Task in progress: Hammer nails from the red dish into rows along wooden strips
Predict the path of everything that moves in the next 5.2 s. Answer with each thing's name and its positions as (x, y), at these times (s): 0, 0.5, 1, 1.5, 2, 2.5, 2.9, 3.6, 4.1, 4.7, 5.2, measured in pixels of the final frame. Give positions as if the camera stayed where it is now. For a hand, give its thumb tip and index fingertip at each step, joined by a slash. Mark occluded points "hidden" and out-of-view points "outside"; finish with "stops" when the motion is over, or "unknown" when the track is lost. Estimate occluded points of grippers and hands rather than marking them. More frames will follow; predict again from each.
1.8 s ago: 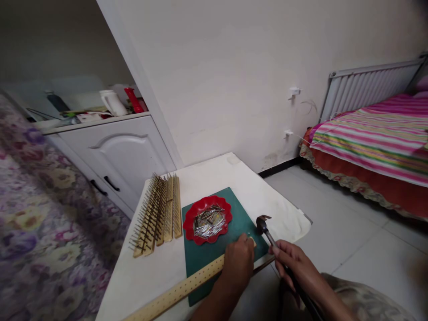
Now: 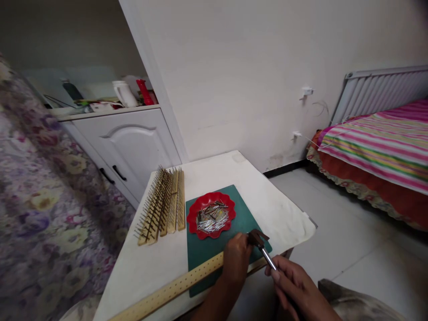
claw hammer: (278, 276) (281, 273) (280, 268) (278, 267) (278, 256) (275, 270) (276, 256) (275, 249) (274, 250) (274, 250) (278, 254)
steel nail: hidden hidden hidden hidden hidden hidden hidden hidden hidden (223, 205) (237, 238)
left hand: (247, 242)/(251, 247) (249, 241)/(253, 249) (249, 241)/(253, 249) (248, 242)/(253, 250) (249, 244)/(252, 248) (248, 244)/(250, 251) (237, 239)/(239, 243) (223, 208)/(224, 212) (222, 209)/(222, 212) (221, 205)/(223, 208) (233, 241)/(236, 243)
right hand: (269, 267)/(271, 281) (273, 264)/(274, 277) (271, 260)/(271, 271) (269, 259)/(269, 270) (272, 248)/(269, 255) (267, 261)/(269, 275) (272, 250)/(270, 259) (270, 245)/(270, 255) stops

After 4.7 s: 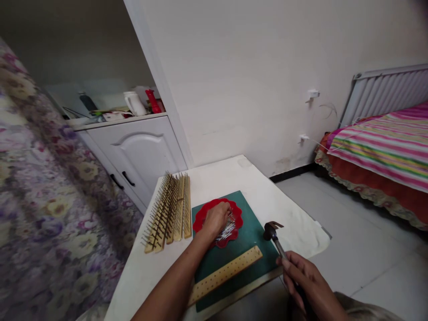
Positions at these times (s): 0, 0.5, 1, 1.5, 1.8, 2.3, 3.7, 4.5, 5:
claw hammer: (286, 263) (290, 268) (292, 267) (292, 267) (292, 267) (291, 268) (278, 272) (283, 269) (279, 277)
long perforated wooden strip: (196, 291) (190, 298) (193, 295) (198, 295) (193, 294) stops
steel nail: (230, 212) (245, 248) (248, 251) (246, 247) (246, 247) (250, 244) hidden (254, 245) hidden
left hand: (228, 212)/(230, 215) (241, 251)/(244, 253) (246, 254)/(246, 259) (245, 248)/(245, 254) (245, 247)/(245, 254) (249, 246)/(249, 250) (254, 243)/(254, 244) (255, 248)/(254, 248) (253, 247)/(253, 252)
right hand: (282, 257)/(281, 269) (282, 258)/(281, 266) (284, 258)/(283, 268) (284, 259)/(285, 271) (284, 259)/(286, 273) (282, 260)/(284, 275) (269, 262)/(271, 280) (275, 262)/(273, 267) (270, 267)/(273, 285)

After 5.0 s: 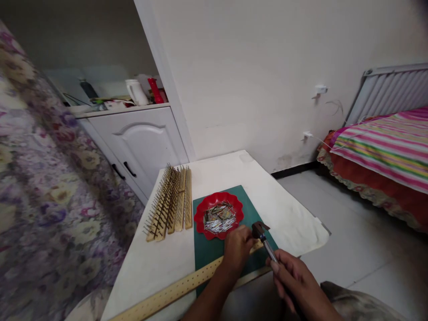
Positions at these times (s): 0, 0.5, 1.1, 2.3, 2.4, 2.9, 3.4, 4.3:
claw hammer: (279, 267) (277, 268) (285, 263) stops
steel nail: hidden hidden hidden hidden hidden hidden (237, 220) (263, 245)
left hand: (253, 239)/(253, 244) (252, 240)/(253, 243) (251, 243)/(253, 239) (226, 221)/(227, 222) (227, 222)/(227, 223) (229, 220)/(229, 222) (238, 224)/(239, 222) (262, 245)/(259, 245)
right hand: (270, 258)/(272, 275) (269, 260)/(273, 277) (279, 255)/(274, 258) (280, 251)/(278, 261) (279, 251)/(279, 263) (279, 251)/(279, 263) (279, 254)/(278, 259) (273, 255)/(275, 253)

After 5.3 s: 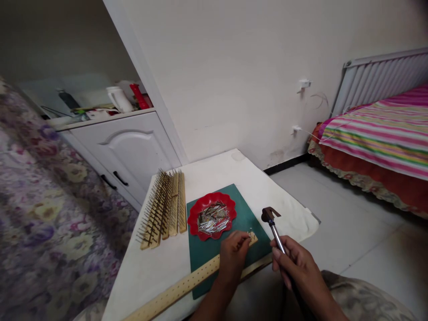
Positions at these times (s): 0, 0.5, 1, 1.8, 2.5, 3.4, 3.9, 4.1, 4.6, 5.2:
claw hammer: (283, 253) (282, 263) (276, 271) (281, 264) (281, 265) (282, 258) (278, 254) stops
steel nail: hidden hidden hidden hidden hidden hidden hidden hidden (230, 219) (258, 255)
left hand: (249, 239)/(253, 241) (250, 239)/(253, 243) (247, 242)/(249, 249) (249, 241)/(252, 246) (249, 243)/(251, 244) (233, 259)/(240, 251) (218, 210)/(219, 210) (217, 210)/(218, 211) (225, 225)/(228, 226) (248, 258)/(253, 264)
right hand: (273, 248)/(273, 250) (276, 255)/(273, 264) (266, 264)/(270, 279) (276, 257)/(271, 264) (275, 257)/(271, 264) (277, 253)/(273, 257) (275, 251)/(271, 258) (273, 250)/(271, 258) (264, 249)/(266, 248) (264, 245)/(266, 240)

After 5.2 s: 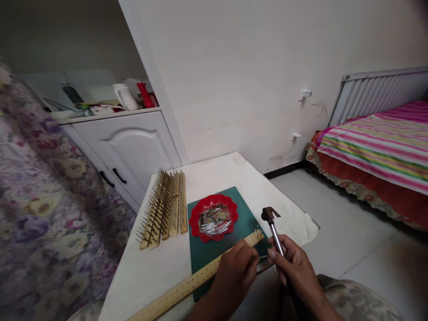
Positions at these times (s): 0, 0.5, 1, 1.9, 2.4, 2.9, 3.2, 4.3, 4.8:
claw hammer: (281, 254) (279, 256) (285, 254) (274, 264) (275, 264) (276, 260) (278, 259) (273, 258) (278, 256)
steel nail: (262, 257) (255, 250) (250, 234) (249, 236) (251, 237) hidden hidden hidden hidden
left hand: (253, 260)/(257, 266) (253, 249)/(253, 251) (249, 234)/(252, 238) (246, 236)/(249, 242) (248, 237)/(251, 241) (243, 247)/(247, 248) (209, 230)/(212, 231) (209, 227)/(210, 228) (251, 261)/(255, 267)
right hand: (269, 247)/(270, 242) (268, 249)/(268, 247) (276, 247)/(274, 245) (267, 255)/(262, 262) (268, 255)/(264, 262) (270, 255)/(267, 259) (272, 254)/(270, 256) (267, 253)/(264, 257) (264, 252)/(266, 244)

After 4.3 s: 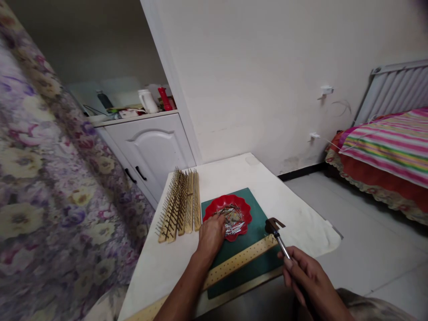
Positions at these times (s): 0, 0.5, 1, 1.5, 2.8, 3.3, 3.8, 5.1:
claw hammer: (290, 263) (296, 261) (295, 265) (304, 260) (299, 277) (298, 268) (296, 266) (295, 259)
steel nail: hidden (270, 261) (278, 262) (267, 239) (267, 243) hidden hidden hidden
left hand: (222, 225)/(224, 227) (266, 263)/(270, 270) (272, 264)/(276, 271) (266, 242)/(269, 247) (265, 244)/(267, 251) (262, 250)/(266, 252) (223, 225)/(227, 225) (247, 235)/(248, 234)
right hand: (284, 256)/(280, 260) (281, 255)/(283, 247) (282, 257)/(282, 253) (291, 251)/(290, 249) (291, 267)/(291, 281) (293, 261)/(287, 265) (292, 261)/(286, 262) (290, 249)/(284, 251)

